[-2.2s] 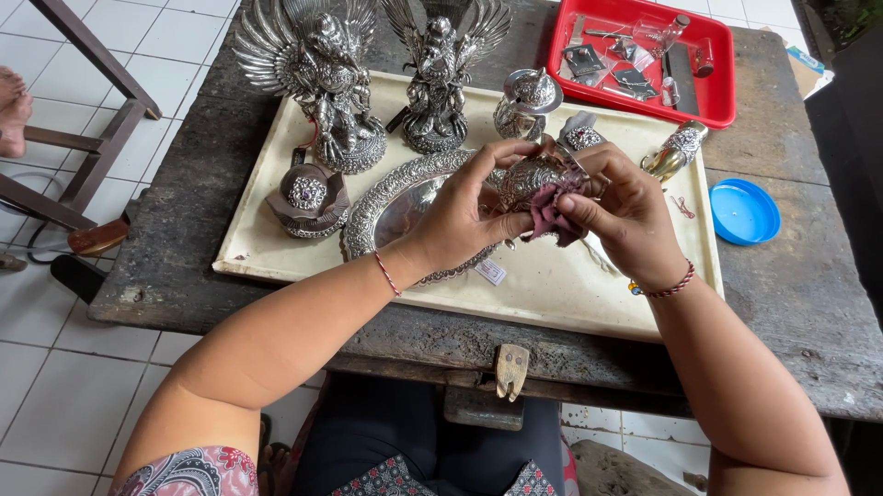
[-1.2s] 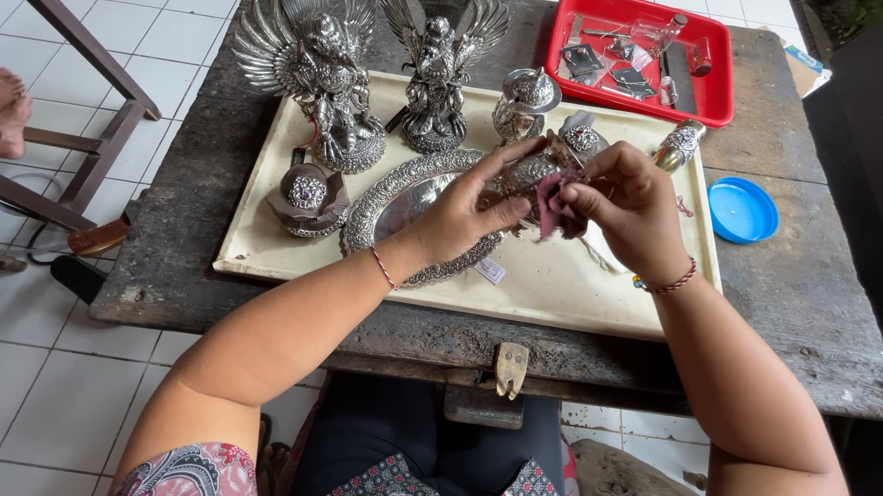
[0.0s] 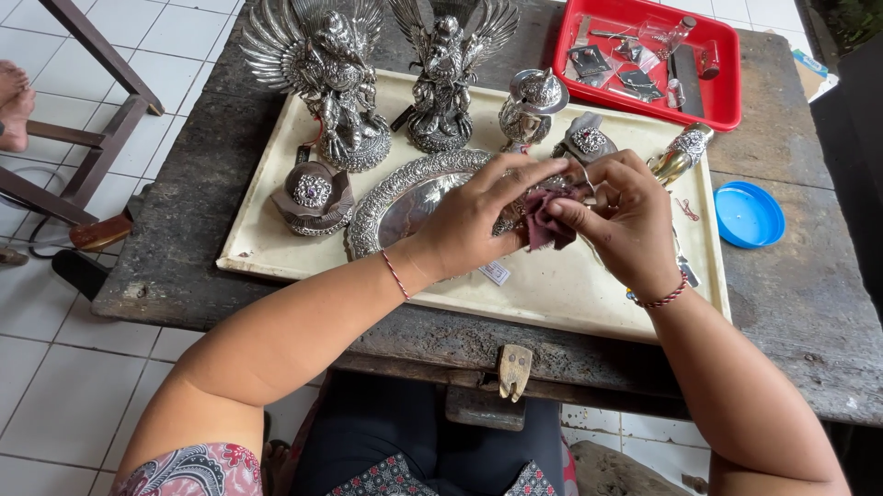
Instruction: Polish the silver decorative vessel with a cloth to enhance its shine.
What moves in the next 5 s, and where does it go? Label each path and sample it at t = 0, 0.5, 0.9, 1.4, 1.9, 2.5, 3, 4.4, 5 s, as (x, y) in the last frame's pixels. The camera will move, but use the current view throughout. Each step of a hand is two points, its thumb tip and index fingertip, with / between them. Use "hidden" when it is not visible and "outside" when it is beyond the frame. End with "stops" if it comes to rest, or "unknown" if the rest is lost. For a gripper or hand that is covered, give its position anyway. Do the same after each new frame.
ornate silver jug with loop handle: (541, 193) (541, 186) (540, 193) (538, 193) (543, 188) (539, 198) (537, 193) (570, 165) (559, 170)
maroon polishing cloth: (548, 220) (558, 216) (571, 210) (560, 211) (556, 219) (553, 224) (553, 228) (575, 205) (546, 214)
left hand: (546, 238)/(558, 160) (550, 246)/(546, 145) (551, 254)/(554, 149) (554, 249)/(560, 151) (547, 239)/(557, 145) (547, 241)/(573, 172) (545, 236)/(569, 175) (518, 199)/(534, 135) (531, 218)/(540, 123)
right hand: (551, 202)/(577, 187) (554, 202)/(576, 185) (582, 184)/(594, 200) (570, 189)/(571, 202) (551, 203)/(559, 193) (556, 205)/(557, 219) (555, 199)/(564, 227) (590, 186)/(589, 194) (547, 199)/(547, 193)

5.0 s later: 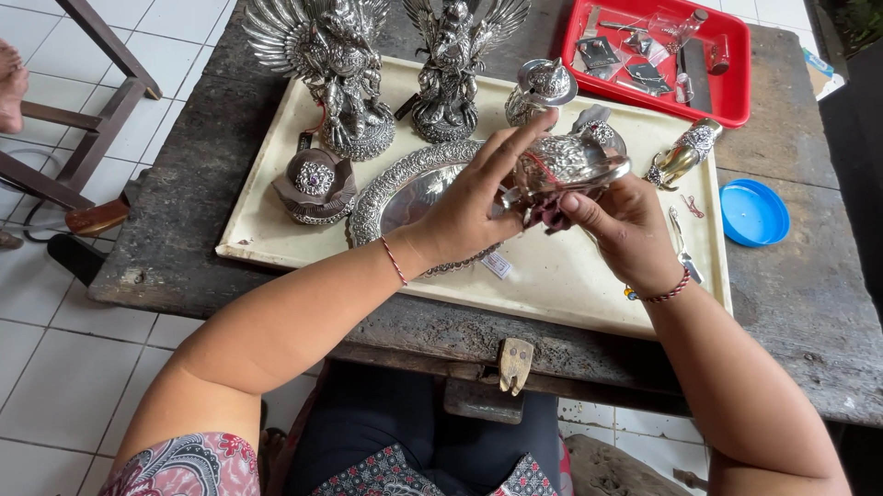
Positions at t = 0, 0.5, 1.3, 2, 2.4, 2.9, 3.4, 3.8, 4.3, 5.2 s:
ornate silver jug with loop handle: (566, 167) (553, 173) (556, 175) (555, 173) (559, 177) (560, 170) (557, 190) (553, 189) (551, 191) (556, 182)
maroon polishing cloth: (550, 212) (562, 217) (557, 223) (560, 217) (548, 220) (551, 221) (591, 193) (582, 200) (590, 194) (591, 191)
left hand: (535, 215)/(549, 118) (549, 222)/(554, 126) (548, 226)/(556, 139) (551, 227)/(545, 137) (548, 238)/(552, 131) (546, 225)/(550, 137) (555, 239)/(571, 128) (547, 232)/(555, 125) (557, 238)/(566, 137) (534, 212)/(561, 142)
right hand: (552, 196)/(552, 190) (568, 194)/(574, 195) (570, 190)/(569, 200) (555, 205)/(571, 193) (549, 209)/(581, 183) (555, 208)/(582, 128) (605, 157)/(596, 174) (596, 171)/(592, 195) (607, 161)/(597, 184) (614, 169)/(613, 194)

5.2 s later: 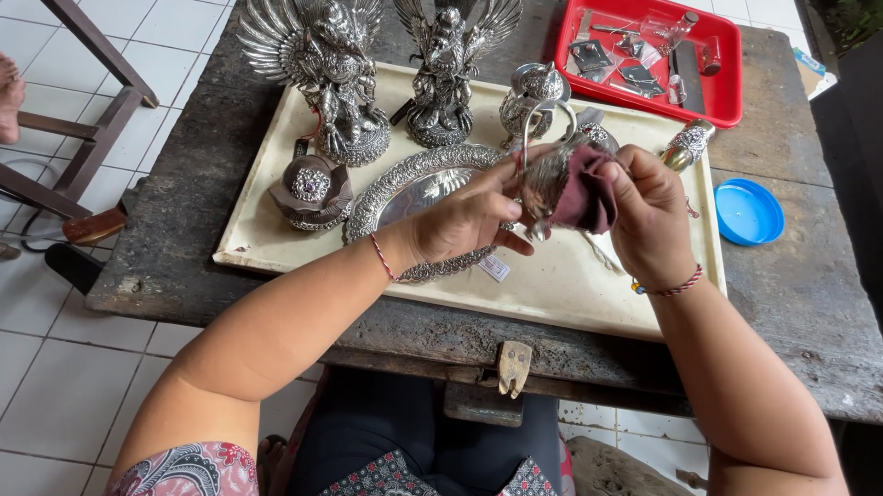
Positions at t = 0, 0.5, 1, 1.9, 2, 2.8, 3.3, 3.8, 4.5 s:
ornate silver jug with loop handle: (550, 183) (546, 191) (547, 190) (536, 186) (537, 185) (539, 183) (540, 180) (536, 169) (536, 177)
maroon polishing cloth: (585, 192) (553, 222) (553, 217) (547, 215) (545, 213) (544, 222) (535, 217) (536, 198) (547, 183)
left hand: (528, 212)/(555, 143) (556, 249)/(561, 148) (552, 251)/(554, 157) (541, 232)/(540, 159) (544, 233)/(547, 156) (542, 215)/(532, 129) (545, 231)/(535, 131) (539, 195)/(522, 127) (549, 210)/(530, 133)
right hand: (607, 169)/(607, 194) (555, 199)/(580, 220) (553, 194)/(575, 219) (546, 194)/(561, 200) (557, 189)/(567, 202) (551, 200)/(564, 193) (555, 190)/(558, 197) (557, 183)/(567, 174) (557, 182)/(567, 175)

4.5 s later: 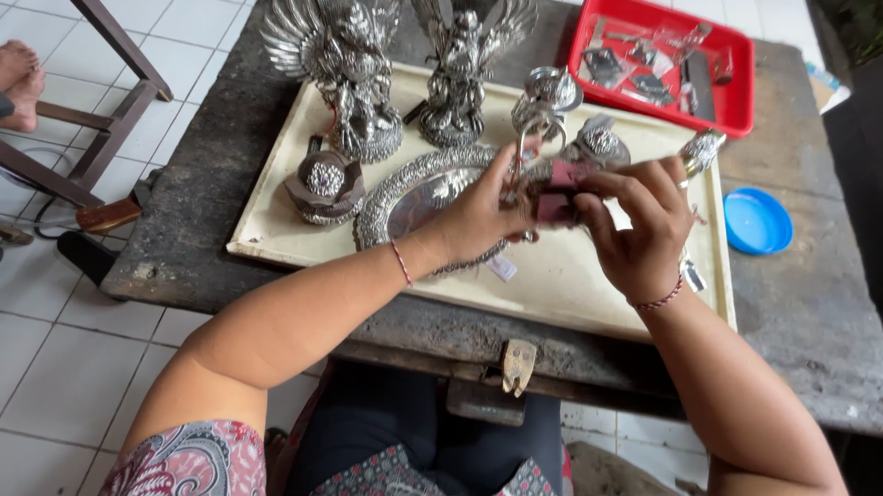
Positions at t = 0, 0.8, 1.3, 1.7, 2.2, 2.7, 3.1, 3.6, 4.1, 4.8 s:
ornate silver jug with loop handle: (549, 186) (554, 163) (552, 181) (550, 176) (550, 173) (549, 181) (545, 178) (540, 187) (553, 207) (541, 188)
maroon polishing cloth: (560, 192) (552, 185) (582, 168) (579, 172) (564, 190) (562, 192) (565, 192) (560, 196) (543, 216) (554, 202)
left hand: (562, 218)/(544, 142) (519, 163)/(531, 134) (538, 183)/(546, 141) (537, 179)/(544, 138) (540, 180)/(546, 131) (549, 190)/(555, 131) (542, 201)/(545, 138) (552, 226)/(534, 124) (553, 251)/(567, 174) (557, 234)/(549, 150)
right hand: (570, 191)/(580, 184) (560, 191)/(562, 190) (596, 168)/(603, 172) (588, 172)/(592, 177) (571, 187)/(574, 191) (571, 195)/(577, 196) (570, 194)/(576, 194) (566, 194)/(575, 199) (559, 197)/(572, 196) (549, 211)/(594, 164)

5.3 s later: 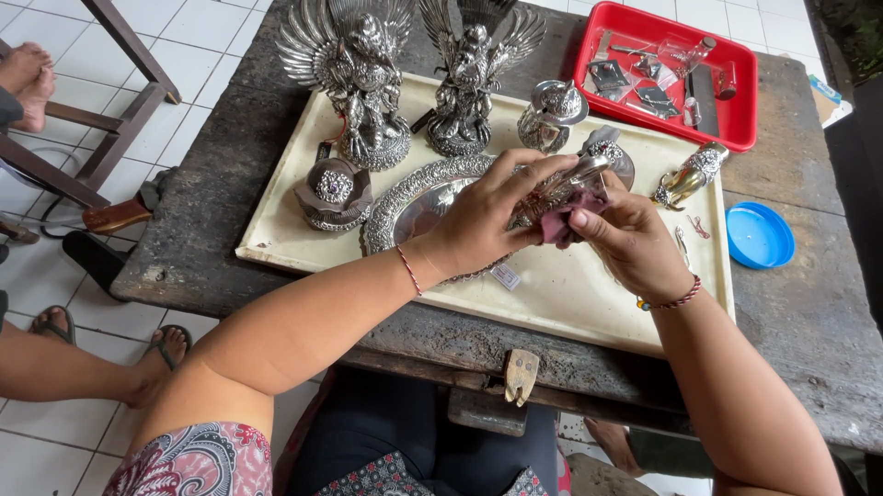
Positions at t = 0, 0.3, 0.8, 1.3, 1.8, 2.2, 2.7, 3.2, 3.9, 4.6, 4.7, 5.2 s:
maroon polishing cloth: (567, 220) (555, 229) (565, 223) (590, 215) (590, 211) (600, 216) (592, 222) (577, 227) (569, 217) (579, 212) (577, 210) (557, 217)
left hand: (557, 235)/(571, 157) (561, 237)/(586, 172) (559, 238)/(571, 174) (561, 222)/(550, 136) (546, 191)/(563, 143) (537, 177)/(556, 145) (541, 186)/(556, 157) (571, 236)/(580, 165) (551, 212)/(552, 159) (539, 200)/(539, 181) (541, 191)/(541, 166) (535, 194)/(543, 138)
right hand: (569, 217)/(566, 219) (568, 215)/(573, 201) (577, 216)/(584, 220) (593, 204)/(591, 209) (590, 203)/(588, 188) (590, 213)/(590, 203) (589, 220)/(587, 210) (577, 220)/(581, 212) (571, 224)/(577, 197) (573, 212)/(575, 187) (573, 218)/(577, 188) (550, 224)/(581, 183)

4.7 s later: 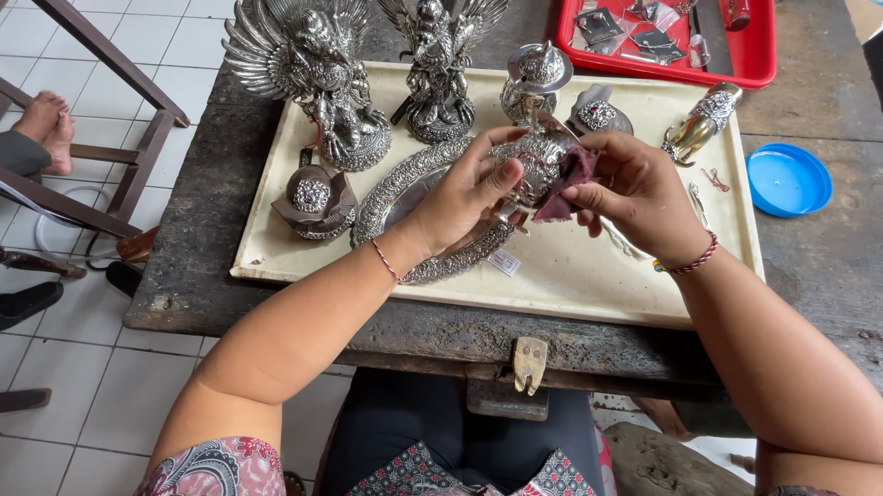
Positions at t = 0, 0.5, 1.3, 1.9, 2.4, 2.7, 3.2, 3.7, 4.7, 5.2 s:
ornate silver jug with loop handle: (535, 165) (525, 171) (533, 172) (525, 190) (540, 187) (544, 185) (538, 175) (545, 163) (542, 191) (535, 180)
maroon polishing cloth: (568, 183) (546, 194) (540, 214) (558, 206) (575, 199) (583, 195) (565, 193) (556, 184) (548, 207) (570, 183)
left hand: (521, 170)/(525, 141) (512, 175)/(519, 112) (520, 189)/(529, 117) (501, 160)/(542, 132) (509, 179)/(556, 135) (525, 261)/(549, 129) (547, 245)/(539, 127) (549, 216)/(538, 122) (545, 230)/(551, 159) (547, 232)/(530, 121)
right hand: (565, 193)/(566, 159) (539, 203)/(568, 153) (541, 223)/(567, 166) (544, 219)/(554, 209) (556, 204)/(550, 225) (567, 206)/(571, 215) (557, 212)/(555, 154) (547, 190)/(573, 168) (562, 197)/(550, 187) (581, 170)/(570, 187)

